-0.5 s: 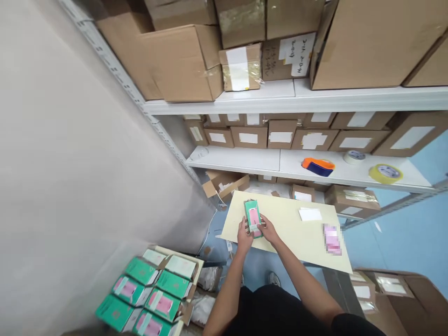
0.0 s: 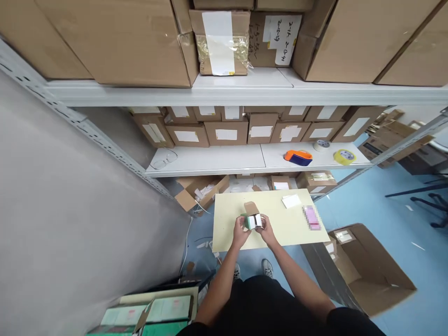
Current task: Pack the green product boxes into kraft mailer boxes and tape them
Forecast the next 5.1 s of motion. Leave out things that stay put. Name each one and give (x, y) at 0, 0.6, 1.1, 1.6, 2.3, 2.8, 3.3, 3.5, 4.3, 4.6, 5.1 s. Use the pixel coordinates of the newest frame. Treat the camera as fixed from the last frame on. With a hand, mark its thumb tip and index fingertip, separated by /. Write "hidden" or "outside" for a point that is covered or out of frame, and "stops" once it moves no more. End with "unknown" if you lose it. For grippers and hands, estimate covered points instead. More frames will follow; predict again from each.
green product box: (253, 220) (254, 220) (257, 220) (256, 221) (256, 220) (254, 220) (257, 224) (256, 224) (270, 233) stops
white tumbler: hidden hidden hidden hidden hidden (255, 218) (264, 212) (270, 212) (274, 208) (279, 206) (280, 207)
left hand: (251, 230)/(245, 216) (253, 215)/(253, 214) (254, 216)/(253, 210) (250, 219)/(250, 209) (257, 227)/(255, 213) (255, 228)/(255, 215) (258, 232)/(255, 213) (260, 233)/(250, 207) (282, 202)/(264, 184) (285, 197)/(265, 179) (289, 198)/(264, 179)
right hand: (256, 229)/(258, 217) (256, 223)/(258, 218) (256, 223)/(260, 216) (257, 224)/(260, 214) (257, 222)/(259, 218) (253, 225)/(256, 218) (267, 205)/(275, 204) (269, 205)/(278, 203) (279, 224)/(283, 190) (284, 222)/(290, 187) (288, 226)/(288, 190)

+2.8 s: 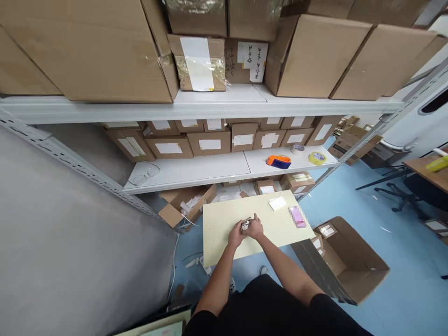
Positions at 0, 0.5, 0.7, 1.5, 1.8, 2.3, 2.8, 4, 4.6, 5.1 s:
green product box: (245, 227) (248, 231) (247, 231) (261, 237) (261, 237) (261, 237) (261, 237) (253, 232) (251, 229) (248, 228)
white tumbler: (246, 225) (254, 218) (259, 216) (262, 212) (266, 209) (267, 210) (265, 208) (256, 222) (249, 225) (247, 226)
left hand: (246, 235)/(245, 222) (250, 238)/(245, 220) (251, 240)/(239, 215) (269, 205)/(251, 189) (270, 200)/(251, 185) (274, 200)/(250, 185) (273, 202)/(250, 185) (258, 217)/(258, 205) (251, 228)/(254, 219) (241, 222)/(240, 220)
right hand: (244, 232)/(247, 225) (256, 210)/(263, 207) (257, 209)/(265, 206) (267, 226)/(268, 193) (272, 224)/(275, 190) (276, 226)/(273, 193) (270, 229)/(275, 194) (260, 223)/(259, 218) (254, 222)/(256, 227) (253, 222)/(256, 227)

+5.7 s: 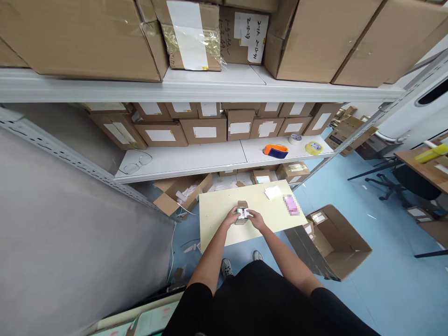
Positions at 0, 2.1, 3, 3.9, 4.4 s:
green product box: (242, 214) (211, 203) stops
orange and blue tape dispenser: (275, 151) (275, 151) (272, 150) (257, 190) hidden
left hand: (242, 214)/(241, 208) (208, 202)/(203, 198) (252, 186)/(248, 180) (233, 206)/(231, 201) (239, 217)/(237, 211)
right hand: (247, 216)/(245, 212) (210, 205)/(211, 201) (277, 157)/(275, 148) (261, 197)/(260, 189) unknown

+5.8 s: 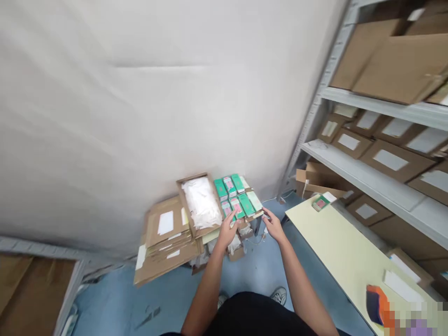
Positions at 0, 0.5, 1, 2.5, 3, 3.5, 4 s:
kraft mailer box: (165, 223) (165, 223) (164, 224) (167, 215) (270, 234) (321, 233) (341, 219)
left hand: (239, 221)/(238, 211) (152, 243)/(149, 234) (154, 235)/(150, 233) (134, 237)/(143, 226) (236, 232)/(240, 222) (289, 221)/(291, 215) (317, 206)/(318, 206)
right hand: (263, 217)/(261, 208) (174, 229)/(174, 218) (173, 233)/(169, 224) (179, 231)/(192, 218) (290, 274)/(295, 260) (342, 269)/(347, 263) (355, 248)/(361, 246)

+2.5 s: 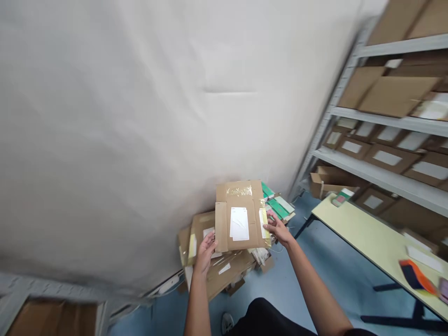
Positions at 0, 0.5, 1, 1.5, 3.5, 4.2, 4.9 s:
kraft mailer box: (241, 217) (336, 218) (369, 213) (374, 203) (377, 208) (373, 210) (374, 210)
left hand: (218, 241)/(216, 231) (307, 222)/(302, 214) (339, 208)/(335, 205) (352, 195)/(351, 196) (368, 196)/(363, 195) (359, 205)/(359, 204) (364, 204)/(368, 192)
right hand: (265, 226)/(266, 215) (373, 243)/(367, 234) (401, 235)/(400, 232) (396, 221)/(398, 220) (398, 218)/(394, 220) (394, 218)/(393, 224) (387, 218)/(399, 227)

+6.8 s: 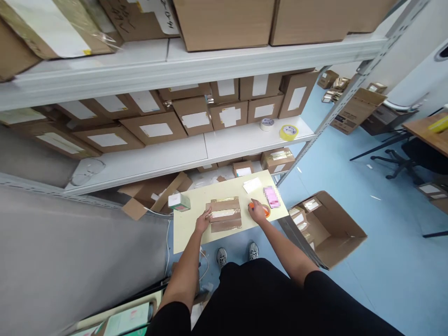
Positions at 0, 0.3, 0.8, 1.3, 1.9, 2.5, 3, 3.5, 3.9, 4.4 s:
orange and blue tape dispenser: (259, 209) (257, 210) (256, 203) (235, 212) (235, 212) (237, 210) (232, 210) (232, 211) (226, 212) (262, 208)
left hand: (212, 215)/(212, 208) (216, 216)/(215, 209) (218, 217)/(217, 210) (219, 217)/(217, 210) (224, 203)/(224, 205) (212, 209)/(212, 210) (206, 211)/(207, 216) (215, 216)/(212, 213) (220, 222)/(218, 208) (220, 222)/(218, 206)
right hand: (250, 207)/(250, 199) (257, 216)/(258, 212) (255, 208)/(257, 204) (234, 215)/(235, 212) (234, 217)/(233, 212) (235, 213)/(240, 212) (229, 213)/(235, 210) (229, 213)/(233, 208) (226, 215)/(234, 211) (258, 209)/(267, 207)

